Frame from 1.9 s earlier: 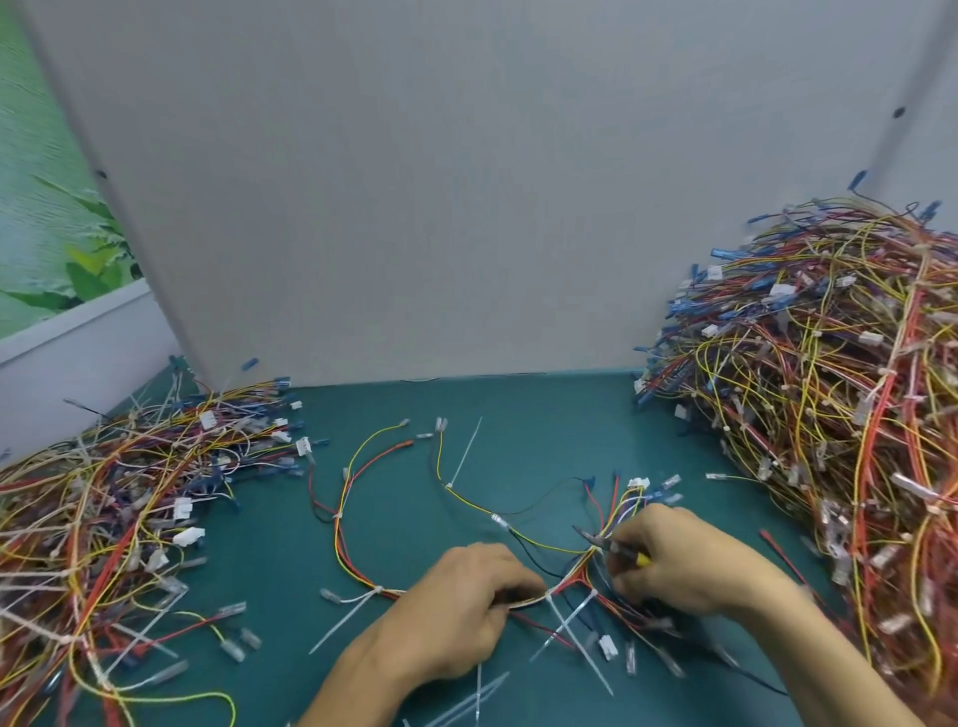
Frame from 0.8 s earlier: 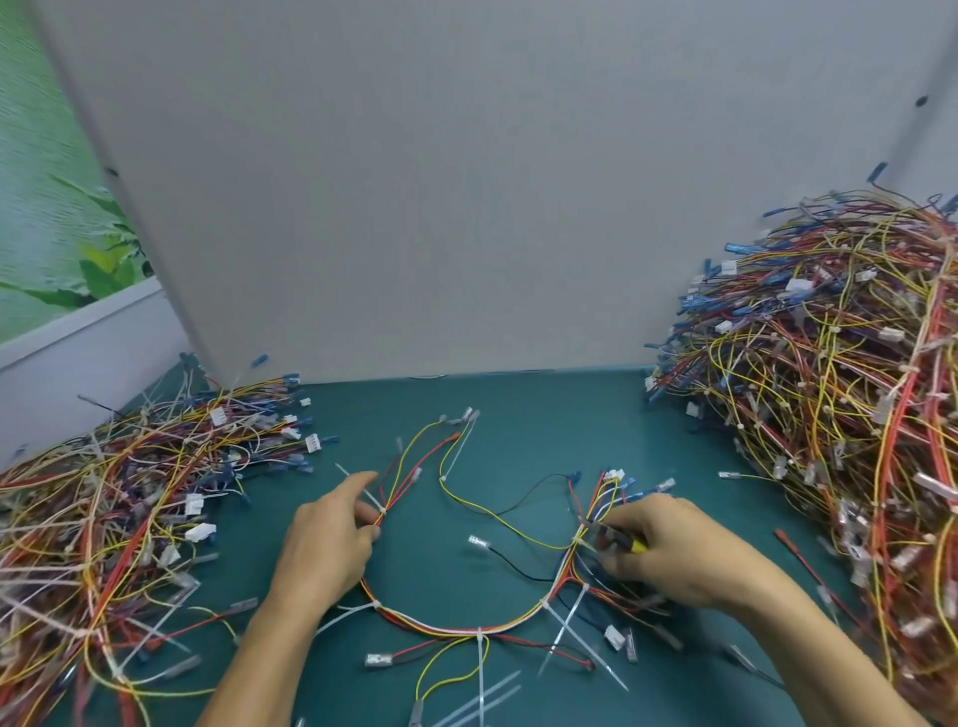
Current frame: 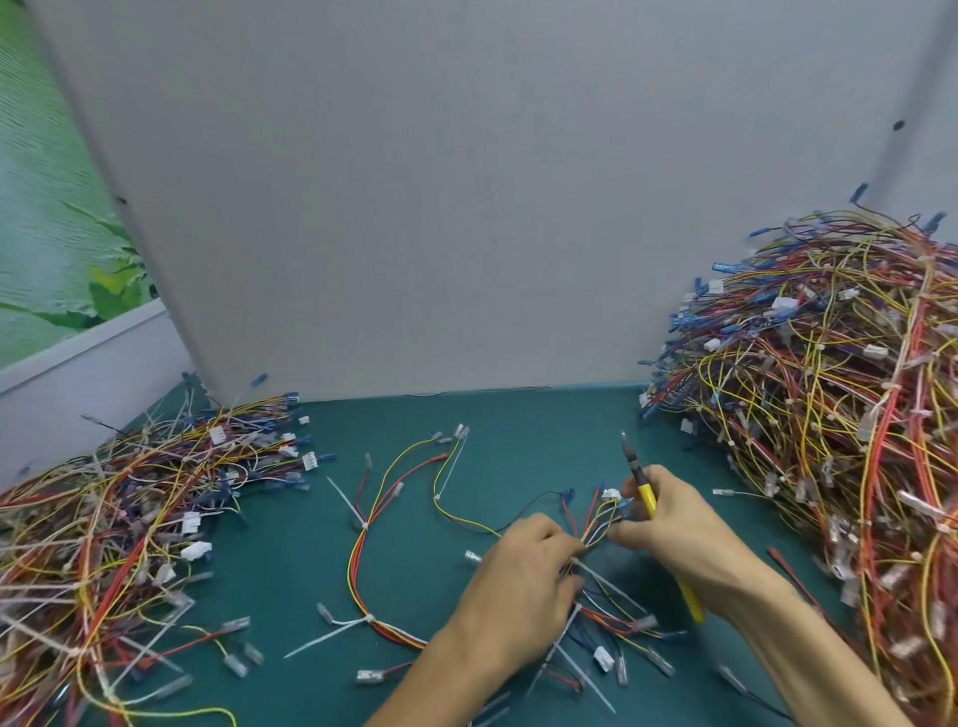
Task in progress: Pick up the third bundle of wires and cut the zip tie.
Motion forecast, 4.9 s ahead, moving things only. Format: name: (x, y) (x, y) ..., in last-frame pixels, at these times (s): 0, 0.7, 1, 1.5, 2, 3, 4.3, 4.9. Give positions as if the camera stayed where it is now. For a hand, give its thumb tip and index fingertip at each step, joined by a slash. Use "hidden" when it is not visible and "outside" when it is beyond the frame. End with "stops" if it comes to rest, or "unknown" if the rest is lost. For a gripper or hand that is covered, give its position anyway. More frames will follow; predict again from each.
multicolored wire harness: (422, 645) (426, 645) (428, 646) (425, 644) (425, 645) (426, 644) (400, 635) (422, 645)
yellow-handled cutting pliers: (645, 492) (611, 509) (602, 515) (624, 550) (613, 578) (609, 583) (641, 606) (656, 617)
left hand: (582, 562)/(588, 535) (570, 537)/(561, 537) (571, 546)/(562, 546) (554, 536)/(557, 549) (558, 532)/(559, 543) (558, 535)/(563, 548) (575, 619)/(599, 603) (587, 584)/(575, 589)
right hand: (601, 535)/(619, 504) (617, 559)/(595, 529) (596, 563)/(583, 533) (652, 565)/(642, 552) (639, 591)/(633, 574) (641, 588)/(621, 577) (675, 634)/(664, 613) (674, 641)/(682, 625)

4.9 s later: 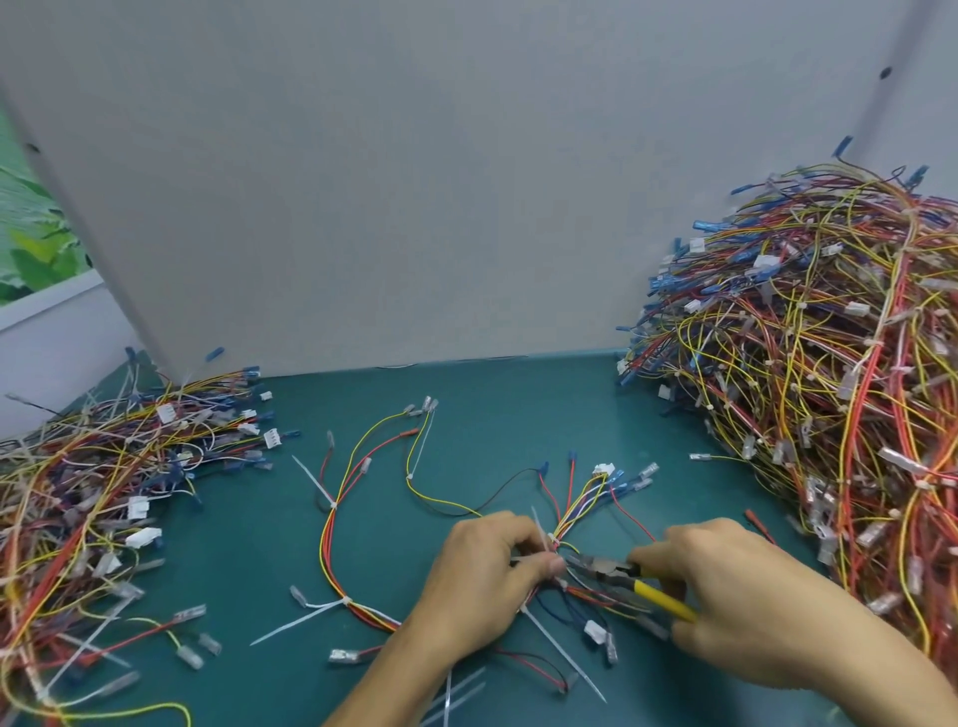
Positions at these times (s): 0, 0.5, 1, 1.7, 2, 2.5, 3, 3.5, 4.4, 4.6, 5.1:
multicolored wire harness: (392, 625) (398, 627) (396, 626) (396, 626) (397, 628) (455, 631) (378, 622) (380, 618) (489, 617) stops
yellow-handled cutting pliers: (635, 585) (629, 605) (630, 597) (624, 593) (623, 598) (609, 571) (597, 562) (596, 588) (592, 593) (591, 596) (584, 601)
left hand: (565, 554)/(552, 559) (569, 549)/(555, 562) (569, 548)/(555, 562) (568, 546)/(554, 562) (562, 542)/(545, 560) (463, 523)/(489, 520) (530, 599)/(553, 572) (535, 580)/(530, 577) (511, 558)/(516, 573) stops
right hand: (653, 608)/(661, 592) (665, 605)/(637, 588) (647, 592)/(643, 589) (640, 593)/(629, 576) (647, 593)/(638, 581) (629, 577)/(616, 546) (641, 628)/(597, 564) (640, 600)/(581, 562) (618, 577)/(571, 545) (615, 581)/(570, 559) (619, 582)/(570, 564)

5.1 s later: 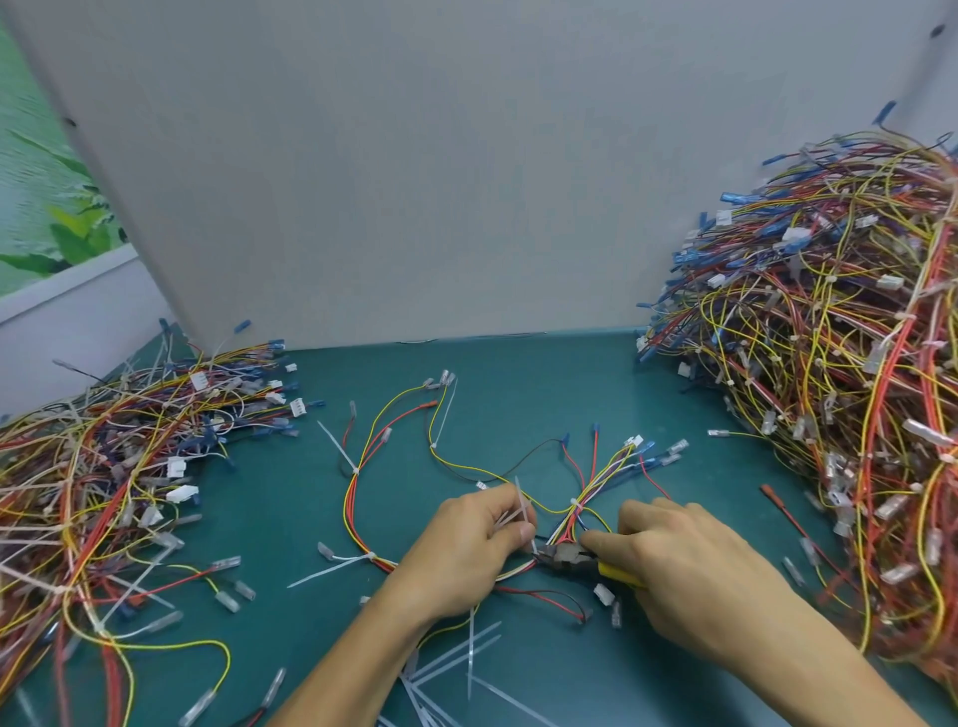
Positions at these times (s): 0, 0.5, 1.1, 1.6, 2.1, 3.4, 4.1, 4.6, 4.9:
multicolored wire harness: (504, 577) (504, 576) (474, 578) (474, 578) (472, 574) (468, 573) (468, 573) (476, 577) (427, 577)
yellow-handled cutting pliers: (597, 565) (596, 567) (593, 540) (544, 535) (551, 569) (537, 570) (535, 572) (538, 514) (483, 584)
bunch of white zip tie tails: hidden hidden (396, 464) (445, 576) (459, 532) (454, 516) (458, 511) (285, 440) (305, 434)
left hand: (529, 522)/(529, 534) (529, 523)/(530, 535) (414, 482)/(420, 475) (449, 572)/(473, 568) (477, 544)/(473, 554) (470, 539)/(457, 553) (468, 529)/(457, 545) (302, 431)/(310, 447) (327, 449)/(320, 465)
right hand: (633, 548)/(584, 530) (629, 556)/(591, 537) (597, 565)/(609, 538) (549, 520)/(542, 499) (560, 555)/(556, 544) (552, 559)/(549, 558) (562, 563)/(550, 556) (542, 553)/(546, 518) (511, 627)/(508, 602)

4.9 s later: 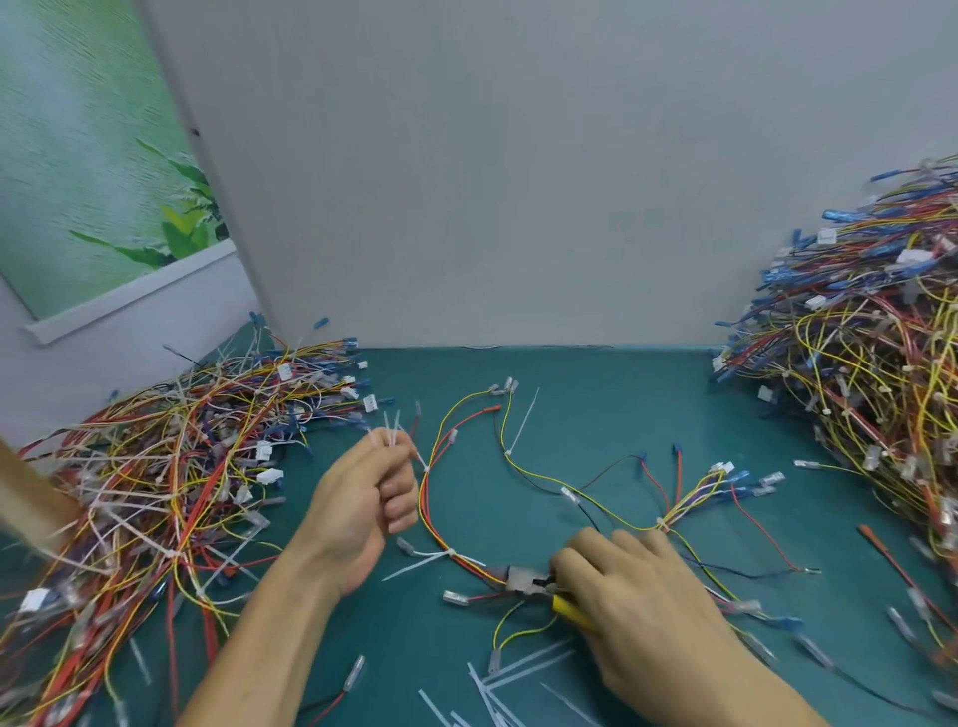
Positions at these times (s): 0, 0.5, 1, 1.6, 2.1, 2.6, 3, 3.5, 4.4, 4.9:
multicolored wire harness: (501, 582) (639, 621) (645, 622) (632, 630) (594, 626) (580, 624) stops
yellow-handled cutting pliers: (555, 595) (672, 597) (642, 533) (624, 545) (619, 613) (605, 611) (603, 610) stops
bunch of white zip tie tails: (391, 430) (395, 460) (528, 588) (519, 583) (508, 543) (503, 542) stops
left hand: (409, 447)/(404, 461) (443, 473)/(456, 473) (550, 594)/(578, 571) (551, 583)/(531, 591) (536, 565)/(535, 574) (535, 564)/(530, 575) stops
right hand: (584, 643)/(582, 617) (682, 604)/(700, 601) (650, 582)/(609, 499) (633, 572)/(648, 557) (645, 629)/(655, 607) (625, 624)/(630, 606) (620, 621)/(631, 604) (626, 617)/(623, 596) (626, 616)/(610, 585) (630, 608)/(607, 571)

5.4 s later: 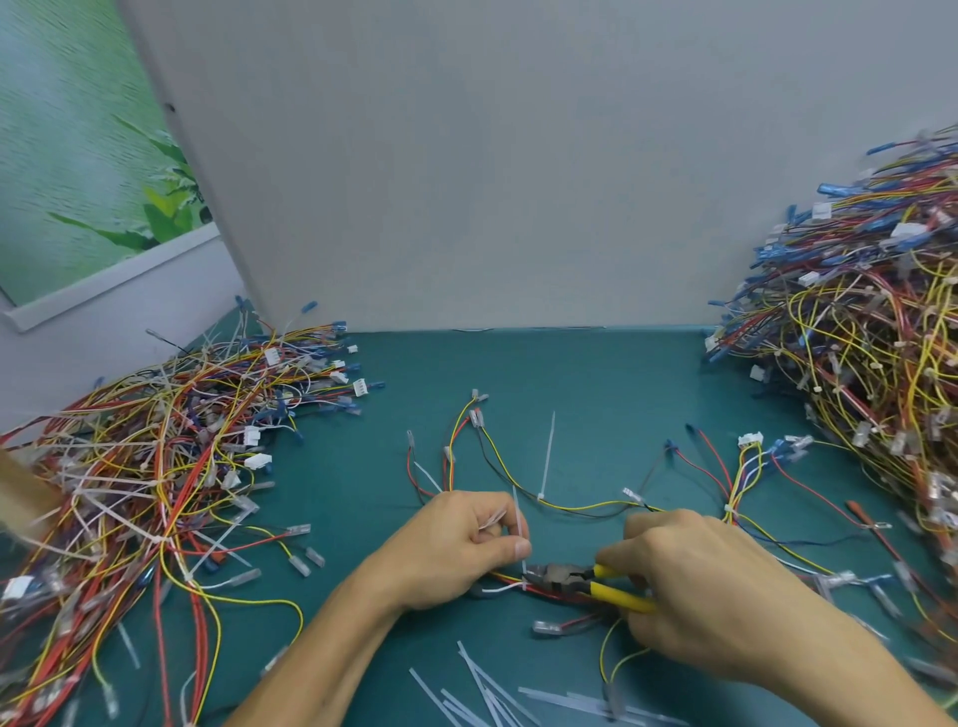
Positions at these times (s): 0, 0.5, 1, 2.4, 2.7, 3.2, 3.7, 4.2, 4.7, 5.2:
multicolored wire harness: (572, 601) (574, 603) (601, 605) (529, 599) (523, 595) (520, 596) (511, 588) (507, 585) (509, 585) (615, 611)
yellow-handled cutting pliers: (591, 585) (592, 587) (598, 536) (520, 537) (511, 538) (505, 541) (500, 542) (495, 543) (497, 543) (628, 497)
bunch of white zip tie tails: (494, 520) (496, 522) (493, 485) (447, 471) (445, 468) (443, 470) (440, 470) (437, 472) (429, 470) (429, 446)
left hand: (524, 543)/(517, 553) (526, 544)/(518, 556) (505, 495)/(481, 515) (463, 490)/(449, 506) (464, 487)/(439, 508) (465, 487)/(439, 508) (462, 487)/(435, 506) (461, 486)/(435, 509) (453, 473)/(430, 503) (453, 456)/(474, 461)
right hand: (617, 593)/(619, 579) (631, 594)/(626, 580) (623, 557)/(627, 546) (535, 544)/(537, 524) (531, 543)/(535, 532) (533, 540)/(535, 538) (560, 620)/(553, 576) (550, 614)/(550, 573) (545, 601)/(545, 567) (635, 498)/(645, 486)

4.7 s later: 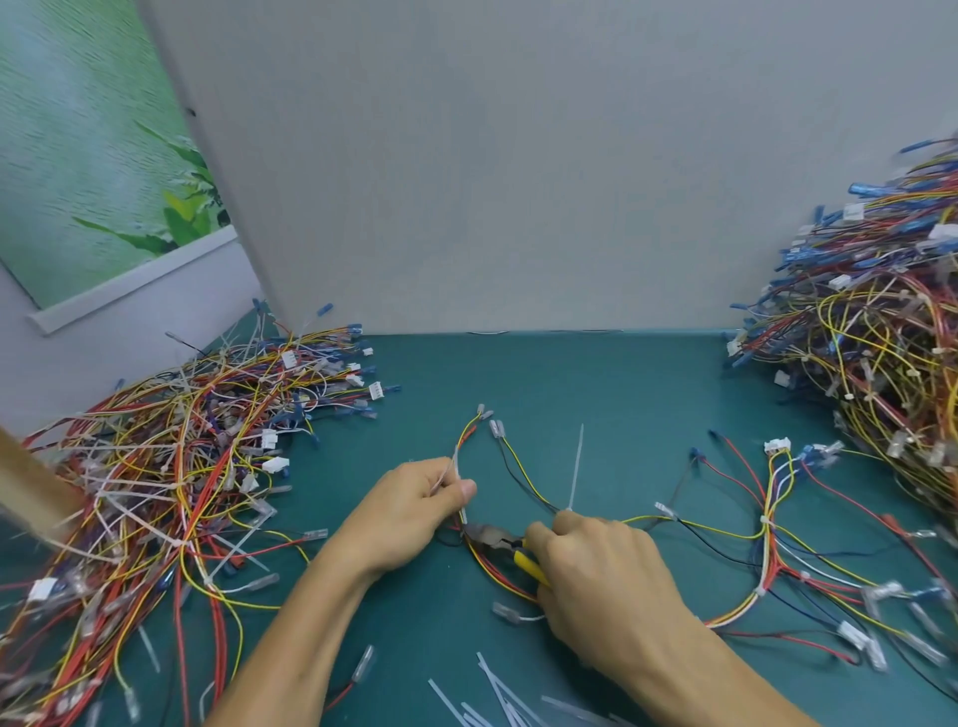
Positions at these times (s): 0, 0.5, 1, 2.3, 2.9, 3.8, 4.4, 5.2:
multicolored wire harness: (531, 598) (644, 629) (644, 629) (641, 637) (639, 638) (639, 642) (639, 636) (638, 594)
yellow-handled cutting pliers: (516, 552) (652, 507) (598, 552) (635, 562) (624, 558) (615, 562) (725, 484) (752, 426)
bunch of white zip tie tails: (446, 477) (447, 453) (504, 497) (520, 509) (520, 512) (522, 509) outside hidden
left hand: (471, 479)/(448, 510) (470, 462)/(492, 468) (549, 527)/(553, 483) (556, 526)/(555, 537) (555, 529)/(554, 541) (550, 521)/(548, 534) (579, 702)/(585, 682) (470, 500)/(461, 520)
right hand: (566, 613)/(566, 578) (659, 509)/(669, 496) (616, 555)/(614, 532) (665, 573)/(664, 556) (660, 558)/(631, 535) (644, 566)/(637, 556) (715, 483)/(757, 483) (735, 458)/(751, 447)

